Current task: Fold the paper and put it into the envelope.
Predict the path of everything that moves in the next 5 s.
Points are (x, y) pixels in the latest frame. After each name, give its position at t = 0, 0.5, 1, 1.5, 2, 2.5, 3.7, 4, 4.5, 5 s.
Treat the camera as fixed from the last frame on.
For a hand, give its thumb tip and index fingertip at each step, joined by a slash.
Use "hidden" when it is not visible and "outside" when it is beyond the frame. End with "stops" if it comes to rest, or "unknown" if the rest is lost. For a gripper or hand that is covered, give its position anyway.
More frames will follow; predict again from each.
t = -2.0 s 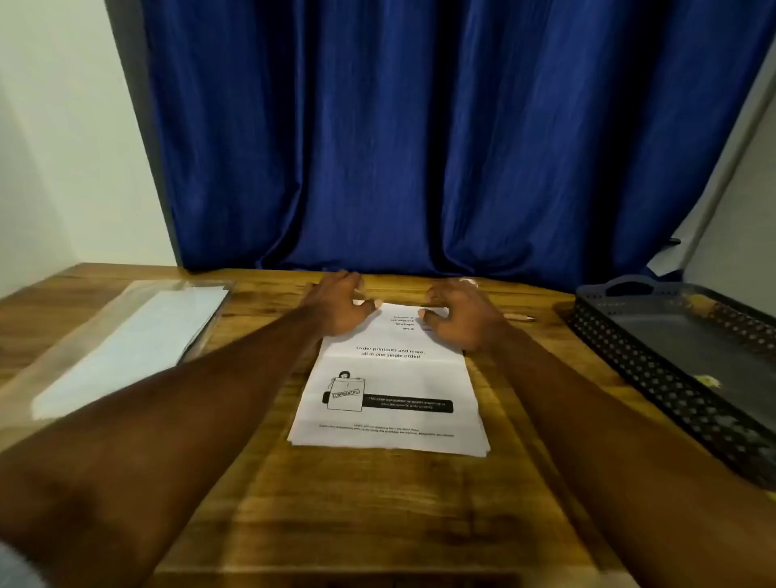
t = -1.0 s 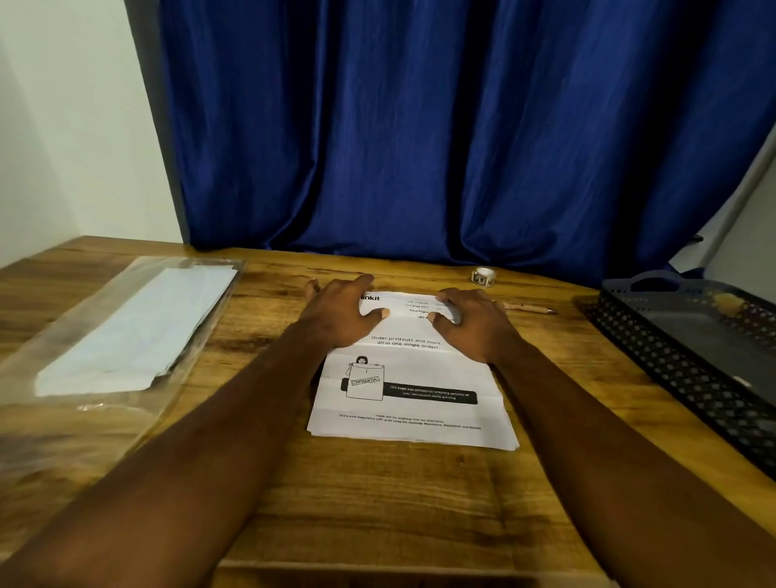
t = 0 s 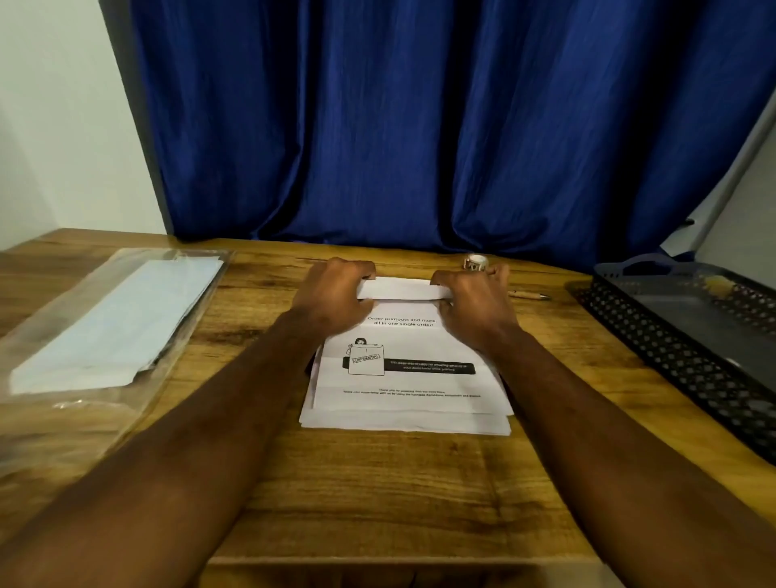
printed paper sheet with bag picture: (406, 339) (400, 336) (406, 337) (409, 338) (411, 342) (410, 325) (411, 313) (406, 308) (411, 303) (412, 304)
left hand: (379, 298)/(373, 278) (385, 301)/(368, 310) (383, 309)/(370, 301) (387, 311)/(382, 272) (391, 312)/(382, 268) (379, 286)/(382, 278) (384, 310)/(379, 298) (382, 312)/(387, 269) (381, 278)/(386, 273) (377, 305)/(388, 292)
right hand: (445, 296)/(435, 290) (419, 296)/(418, 293) (424, 305)/(436, 285) (419, 313)/(425, 278) (415, 317)/(415, 280) (437, 288)/(440, 284) (442, 303)/(455, 286) (428, 300)/(454, 270) (450, 280)/(452, 274) (452, 296)/(439, 291)

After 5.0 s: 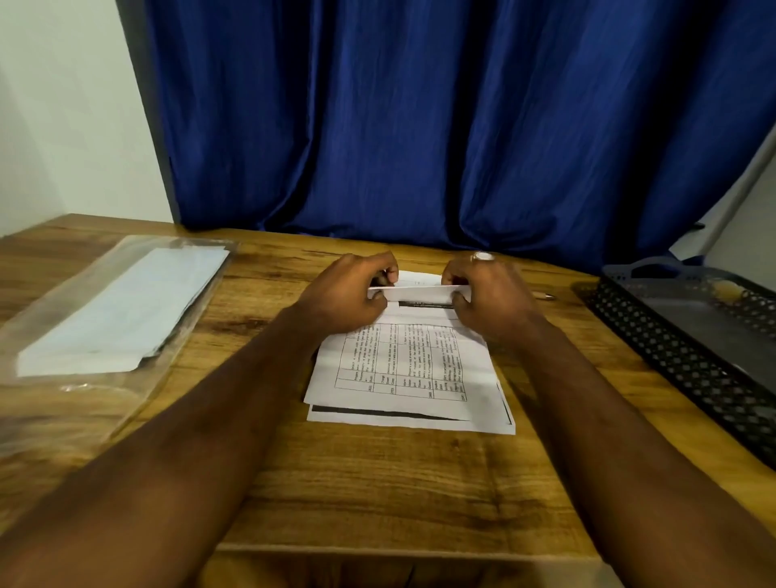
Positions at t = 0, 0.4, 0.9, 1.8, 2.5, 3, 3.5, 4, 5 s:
printed paper sheet with bag picture: (418, 299) (413, 307) (411, 307) (410, 307) (410, 320) (410, 320) (410, 320) (410, 320) hidden
long white envelope: (135, 304) (135, 304) (135, 304) (133, 302) (254, 293) (241, 290) (234, 289) (222, 284) (326, 239)
clear plastic sleeve of envelopes: (120, 320) (120, 320) (120, 320) (101, 329) (247, 316) (226, 314) (229, 309) (217, 308) (212, 309)
left hand: (382, 300)/(394, 287) (398, 302)/(388, 309) (400, 304)/(386, 278) (273, 305)/(219, 301) (277, 320)/(270, 302) (228, 321)/(244, 307) (234, 299)/(228, 305) (227, 293)/(234, 298) (230, 289)/(223, 294)
right hand: (458, 293)/(445, 288) (441, 289)/(438, 293) (427, 301)/(437, 281) (371, 297)/(378, 275) (311, 303)/(310, 279) (223, 343)/(238, 319) (248, 338)/(253, 316) (240, 310)/(238, 297) (453, 221)/(450, 213)

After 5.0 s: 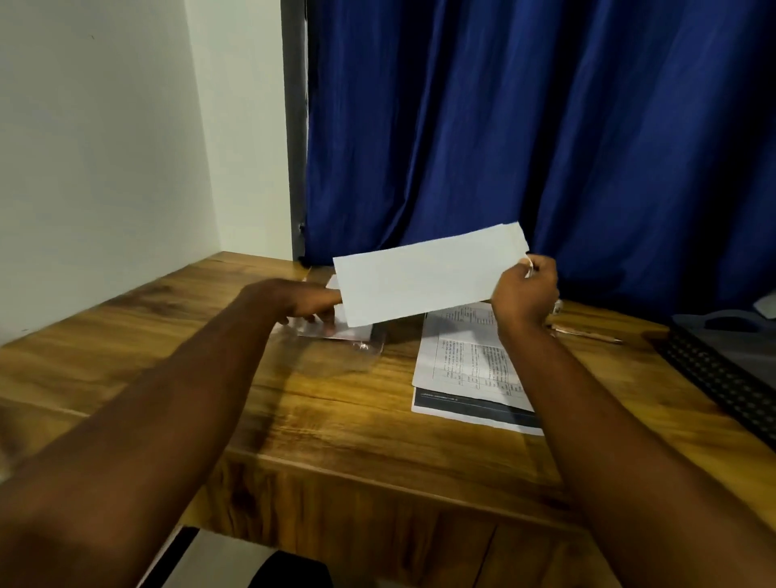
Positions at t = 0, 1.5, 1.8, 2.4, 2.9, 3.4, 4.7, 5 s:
printed paper sheet with bag picture: hidden (508, 336) (502, 338) (535, 293) (510, 350) (521, 337) (509, 351) (510, 350)
long white envelope: (430, 274) (404, 321) (395, 320) (394, 320) (387, 327) (391, 328) stops
clear plastic sleeve of envelopes: (336, 323) (309, 318) stops
left hand: (351, 308)/(342, 313) (478, 313)/(463, 286) (468, 304)/(459, 290) (464, 303)/(457, 293) (460, 322)/(455, 310) (457, 317)/(454, 301) (470, 303)/(468, 305) (464, 304)/(461, 314)
right hand: (529, 266)/(526, 260) (488, 336)/(489, 317) (487, 344)/(489, 316) (561, 274)/(556, 273) (492, 331)/(503, 341) (506, 314)/(511, 306) (489, 329)/(490, 327) (499, 322)/(503, 321)

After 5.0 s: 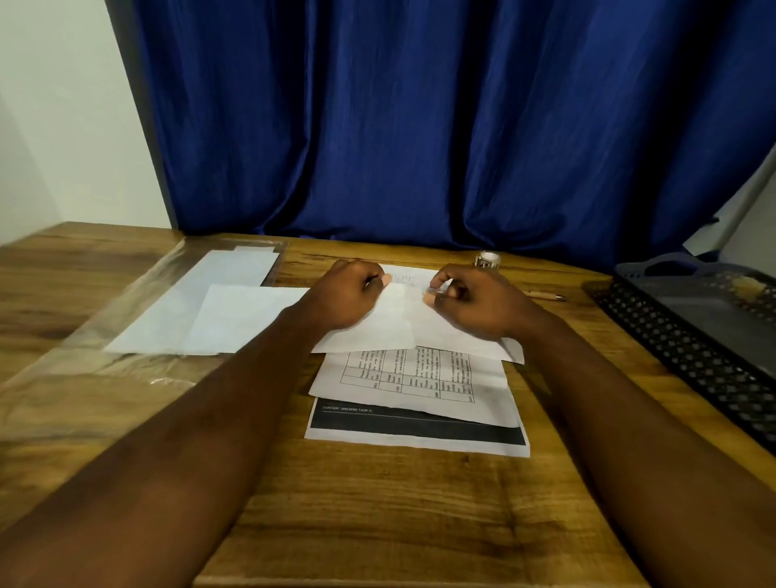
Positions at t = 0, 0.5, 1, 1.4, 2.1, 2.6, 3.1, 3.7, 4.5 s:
printed paper sheet with bag picture: (444, 323) (432, 313) (425, 311) (421, 307) hidden hidden hidden hidden hidden
long white envelope: (301, 318) (300, 307) (301, 307) (310, 307) (323, 305) (322, 308) (324, 318) stops
left hand: (386, 275)/(384, 285) (381, 266)/(382, 276) (378, 259)/(381, 268) (386, 258)/(387, 265) (398, 254)/(395, 267) (394, 257)/(395, 263) (418, 312)/(416, 300) (410, 305)/(414, 294) (393, 289)/(387, 276)
right hand: (427, 294)/(433, 292) (440, 289)/(435, 272) (460, 292)/(456, 296) (416, 286)/(425, 277) (402, 300)/(418, 279) (414, 303)/(423, 282) (436, 297)/(435, 282) (420, 307)/(426, 284) (418, 331)/(429, 277)

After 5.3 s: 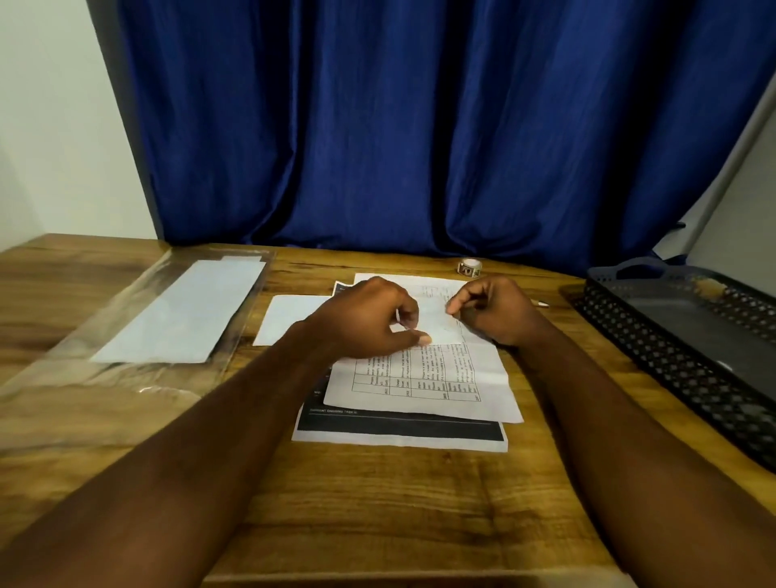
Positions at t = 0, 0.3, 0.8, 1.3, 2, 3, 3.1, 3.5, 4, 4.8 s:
small patterned tape roll: (469, 267) (469, 267) (468, 266) (452, 256) (400, 276) (397, 282) (396, 278) (395, 276) (406, 278) (452, 266)
short piece of patterned tape: hidden hidden hidden hidden hidden hidden hidden (415, 271) (417, 277) (427, 289)
left hand: (427, 334)/(416, 324) (416, 318)/(410, 301) (421, 299)/(396, 308) (406, 293)/(401, 277) (404, 296)/(400, 252) (410, 296)/(405, 267) (410, 293)/(404, 266) (408, 292)/(397, 262) (417, 300)/(399, 257) (423, 311)/(406, 284)
right hand: (463, 313)/(450, 314) (459, 316)/(447, 318) (472, 271)/(477, 251) (459, 272)/(456, 266) (405, 289)/(400, 292) (415, 276)/(409, 275) (416, 272)/(412, 271) (426, 266)/(418, 266) (426, 274)/(418, 274) (464, 274)/(454, 268)

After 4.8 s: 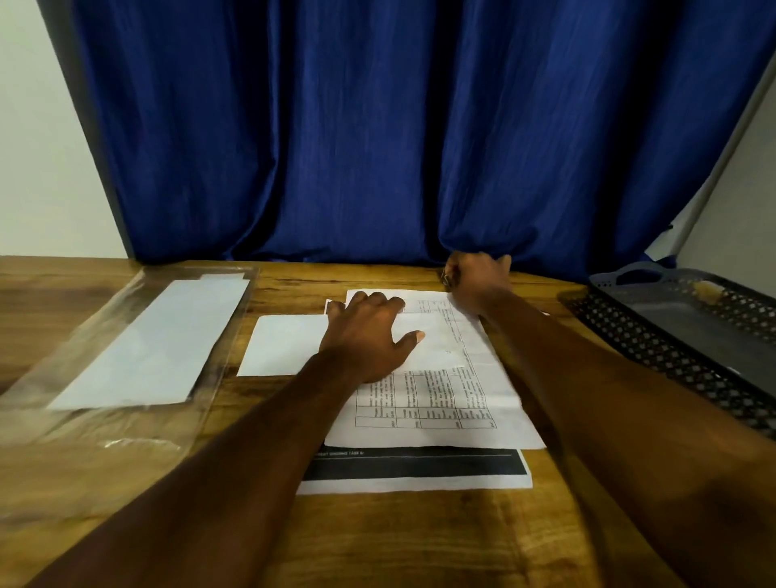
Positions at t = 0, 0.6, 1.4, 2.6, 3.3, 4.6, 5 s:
long white envelope: (348, 343) (349, 340) (342, 343) (339, 345) (342, 342) (418, 281) (497, 233)
short piece of patterned tape: (426, 304) (434, 313) (432, 320) (429, 320) (435, 313) (470, 346) (543, 311)
left hand: (422, 327)/(402, 298) (416, 323)/(407, 293) (409, 308)/(404, 297) (426, 318)/(405, 300) (438, 319)/(405, 289) (418, 287)/(411, 280) (456, 242)/(446, 268)
right hand: (460, 284)/(450, 279) (440, 303)/(434, 304) (439, 312)/(431, 312) (429, 314)/(428, 312) (434, 307)/(431, 307) (448, 287)/(442, 287) (537, 245)/(525, 249)

